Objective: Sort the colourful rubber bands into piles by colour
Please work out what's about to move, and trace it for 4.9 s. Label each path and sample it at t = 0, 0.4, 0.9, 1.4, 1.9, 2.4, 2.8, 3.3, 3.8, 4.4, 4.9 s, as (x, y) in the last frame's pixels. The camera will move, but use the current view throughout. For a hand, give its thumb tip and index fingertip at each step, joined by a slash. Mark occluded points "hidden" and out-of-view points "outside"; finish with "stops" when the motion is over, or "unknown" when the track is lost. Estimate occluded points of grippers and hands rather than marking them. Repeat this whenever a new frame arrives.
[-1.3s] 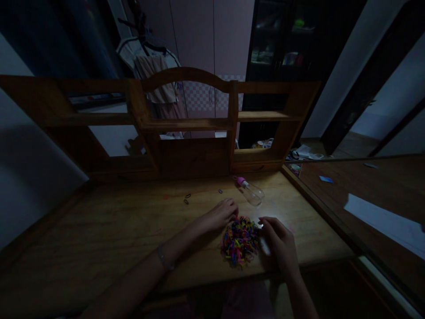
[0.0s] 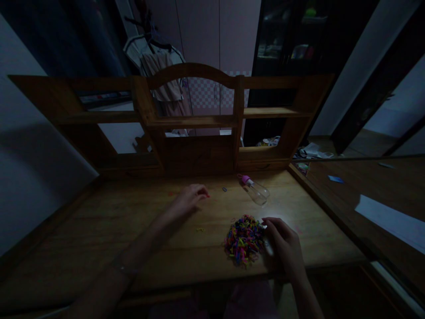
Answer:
orange rubber band: (207, 196) (170, 195) stops
left hand: (205, 196)/(207, 197) (173, 192)/(174, 192) (230, 245)/(234, 237) (238, 245)/(242, 239) (235, 238)/(237, 239) (228, 235)/(231, 235) (230, 238)/(233, 234) (229, 239)/(229, 239) (226, 236)/(225, 234) (227, 239)/(226, 239) (227, 241)/(226, 240)
right hand: (269, 223)/(265, 223) (268, 223)/(264, 223) (266, 223)/(263, 223) (265, 223)/(263, 223) (266, 223)/(263, 222) (237, 239)/(228, 229) (236, 235)/(238, 233) (238, 241)/(243, 242) (245, 237)/(245, 231) (231, 241)/(229, 229) (232, 244)/(235, 242)

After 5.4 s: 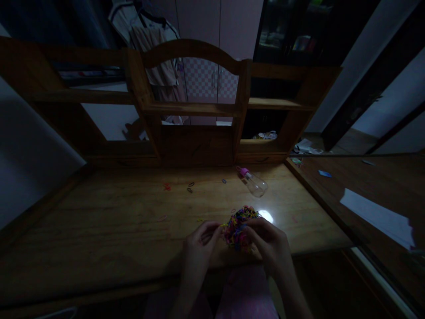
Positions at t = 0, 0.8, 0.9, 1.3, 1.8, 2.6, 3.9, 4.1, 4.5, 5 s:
small bunch of yellow rubber bands: (223, 227) (197, 225) stops
light blue rubber band: hidden hidden hidden hidden (207, 221) (220, 191) (222, 185) stops
left hand: (221, 228)/(220, 227) (203, 224)/(205, 218) (215, 227)/(215, 220) (237, 241)/(246, 231) (205, 225)/(206, 220) (220, 190)/(222, 190) (155, 223)/(154, 218) (156, 224)/(156, 219) (222, 243)/(226, 237) (237, 249)/(240, 246)
right hand: (245, 228)/(246, 228) (252, 228)/(250, 226) (250, 229)/(249, 227) (244, 234)/(241, 233) (256, 230)/(254, 225) (254, 228)/(252, 224) (261, 226)/(260, 223) (264, 225)/(263, 223) (251, 246)/(248, 239) (249, 250)/(246, 246)

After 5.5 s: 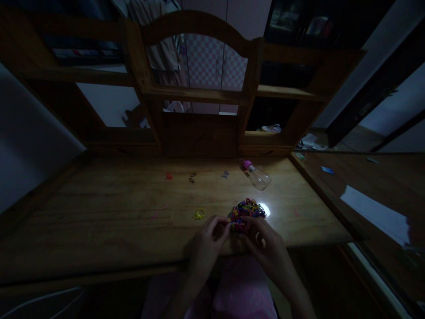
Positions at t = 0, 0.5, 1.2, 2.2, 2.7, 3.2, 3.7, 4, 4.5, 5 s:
left hand: (229, 225)/(229, 226) (228, 221)/(226, 222) (224, 221)/(222, 220) (171, 226)/(171, 222) (161, 222)/(162, 219) (165, 222)/(166, 220) (169, 221)/(169, 220) (169, 222)/(169, 221) (156, 221)/(155, 217) (171, 222)/(164, 218)
right hand: (246, 235)/(242, 220) (238, 224)/(235, 222) (232, 222)/(229, 222) (177, 191)/(179, 190) (152, 204)/(162, 206) (166, 202)/(172, 201) (179, 210)/(181, 209) (174, 218)/(175, 217) (158, 207)/(159, 206) (169, 224)/(171, 222)

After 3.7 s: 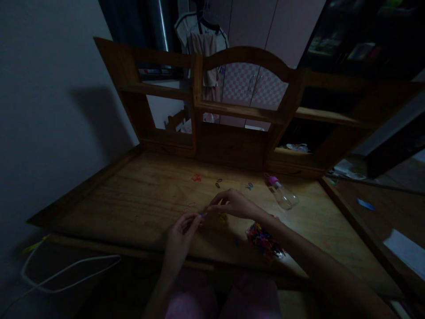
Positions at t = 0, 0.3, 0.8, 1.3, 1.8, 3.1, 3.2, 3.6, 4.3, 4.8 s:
left hand: (200, 218)/(199, 217) (201, 219)/(199, 218) (190, 215)/(188, 211) (202, 220)/(195, 214) (238, 244)/(247, 243) (193, 203)/(195, 202) (192, 205)/(194, 204) (245, 231)/(253, 225) (252, 232)/(250, 231) (265, 246)/(274, 247)
right hand: (211, 210)/(211, 210) (207, 216)/(206, 215) (193, 203)/(193, 203) (204, 220)/(203, 219) (258, 187)/(255, 184) (306, 241)/(299, 239) (304, 247)/(298, 242) (305, 251)/(299, 248) (300, 250)/(295, 246) (300, 249)/(295, 245)

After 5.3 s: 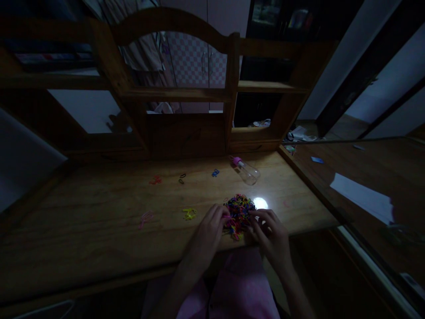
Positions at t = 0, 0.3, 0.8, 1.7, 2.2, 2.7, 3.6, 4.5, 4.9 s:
bunch of bright pink rubber bands: (226, 218) (221, 212) (219, 213) (212, 214) (222, 222) (211, 218) (218, 222) (134, 217) (137, 220)
left hand: (226, 217)/(232, 219) (222, 214)/(224, 209) (211, 213)/(222, 206) (203, 214)/(210, 203) (213, 218)/(222, 207) (202, 224)/(205, 203) (213, 223)/(220, 209) (129, 215)/(137, 208) (145, 218)/(155, 211)
right hand: (255, 221)/(251, 214) (250, 217)/(246, 213) (247, 217)/(245, 211) (237, 222)/(235, 220) (235, 220)/(230, 214) (238, 237)/(238, 236) (246, 217)/(248, 222) (244, 219)/(241, 219) (236, 230)/(234, 226)

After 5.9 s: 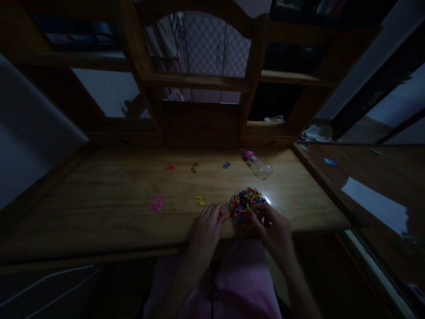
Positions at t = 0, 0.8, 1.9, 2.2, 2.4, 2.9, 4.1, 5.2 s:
yellow rubber band: hidden hidden (261, 222) (263, 215) (265, 210) (214, 202) (203, 202) (203, 202)
left hand: (226, 216)/(229, 210) (226, 211)/(229, 213) (235, 210)/(234, 212) (233, 206)/(232, 208) (229, 203)/(229, 204) (195, 201)/(195, 201) (241, 228)/(244, 224) (188, 206)/(175, 196)
right hand: (252, 213)/(253, 213) (260, 229)/(254, 223) (264, 227)/(265, 227) (267, 216)/(267, 218) (268, 210)/(266, 214) (212, 201)/(214, 195) (265, 228)/(264, 230) (217, 193)/(217, 191)

